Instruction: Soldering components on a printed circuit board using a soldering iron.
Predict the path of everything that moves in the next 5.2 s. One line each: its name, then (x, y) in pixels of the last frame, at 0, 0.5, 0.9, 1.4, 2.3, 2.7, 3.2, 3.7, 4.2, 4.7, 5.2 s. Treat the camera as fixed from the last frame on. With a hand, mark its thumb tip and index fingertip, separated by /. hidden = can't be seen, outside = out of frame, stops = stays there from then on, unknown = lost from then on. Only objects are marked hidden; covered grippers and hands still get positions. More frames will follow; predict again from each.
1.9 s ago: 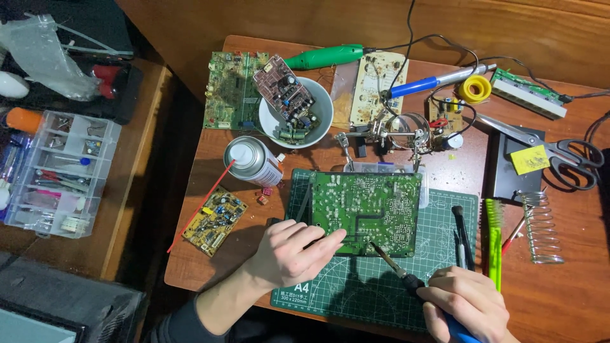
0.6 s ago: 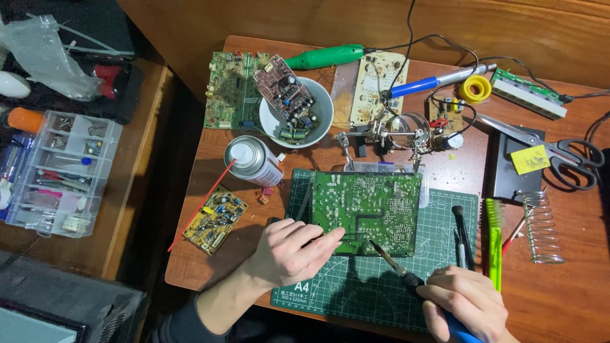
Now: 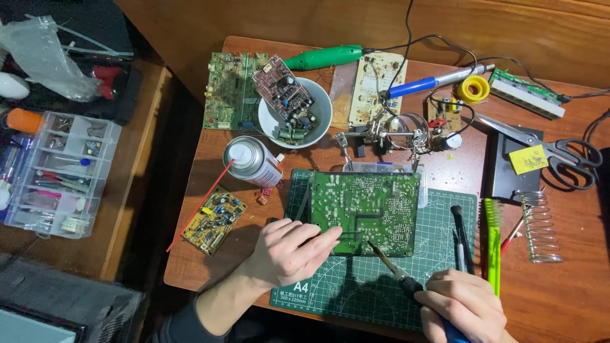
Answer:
right hand: (421, 295)/(413, 295) (420, 297)/(413, 295) (423, 293)/(414, 295) (423, 294)/(415, 295) (423, 293)/(415, 293) (425, 296)/(418, 295) (422, 300)/(415, 296) (422, 297)/(413, 296) (423, 296)/(414, 297) (423, 313)/(416, 300) (420, 298)/(415, 296)

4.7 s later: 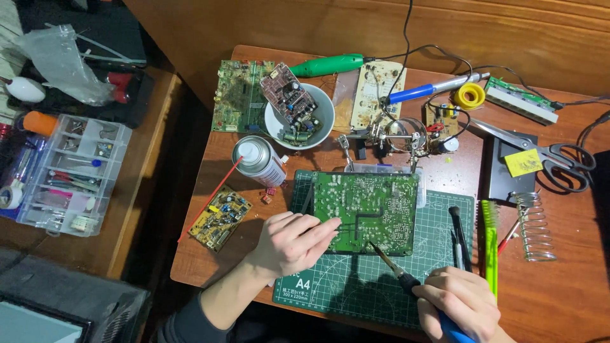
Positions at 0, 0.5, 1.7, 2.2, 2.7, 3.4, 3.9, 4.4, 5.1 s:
right hand: (421, 304)/(414, 294) (418, 291)/(413, 290) (415, 294)/(411, 290) (421, 290)/(415, 288) (418, 289)/(414, 287) (420, 291)/(414, 288) (419, 294)/(414, 293) (422, 295)/(417, 294) (428, 294)/(423, 294)

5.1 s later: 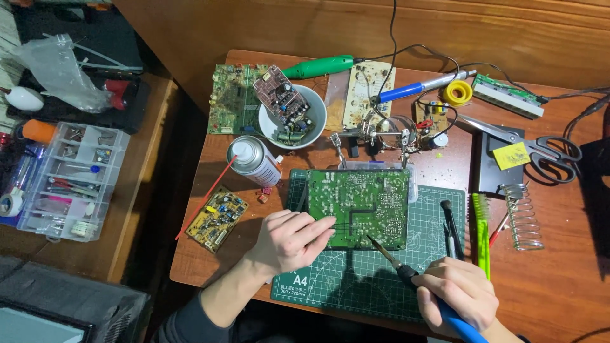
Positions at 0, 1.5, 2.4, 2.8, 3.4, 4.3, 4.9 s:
soldering iron with blue and black handle: (408, 275) (403, 275) (446, 291) (459, 295) (459, 293) stops
thin black tweezers: (336, 226) (331, 219) (374, 259) (394, 278) (407, 276) stops
left hand: (332, 229)/(334, 222) (327, 223)/(327, 214) (349, 251)/(353, 245) outside/(391, 271) outside/(402, 272) outside/(400, 274) (398, 308)/(401, 273)
right hand: (419, 283)/(415, 285) (410, 287)/(409, 284) (485, 335)/(462, 301) (506, 326)/(471, 298) (502, 319)/(466, 296) (502, 319)/(467, 295) (497, 314)/(465, 293)

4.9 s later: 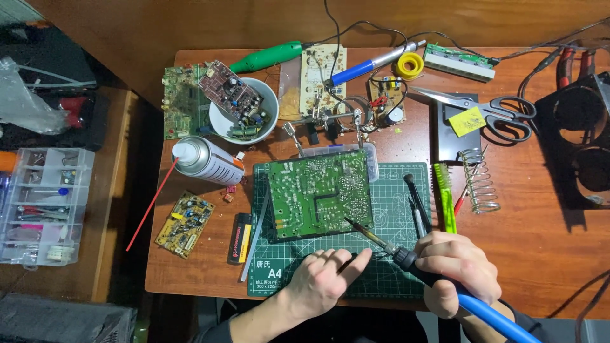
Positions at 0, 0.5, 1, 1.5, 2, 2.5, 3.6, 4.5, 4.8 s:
soldering iron with blue and black handle: (410, 262) (401, 258) (374, 251) (367, 250) (362, 251) stops
thin black tweezers: (372, 255) (307, 236) (300, 224) stops
left hand: (366, 287)/(369, 253) (278, 241)/(302, 234) (273, 226)/(295, 220) (270, 226)/(296, 220) (272, 225)/(296, 220) stops
right hand: (445, 279)/(421, 263) (432, 272)/(413, 259) (393, 258)/(384, 256) (379, 257)/(375, 256) (373, 261)/(369, 258) stops

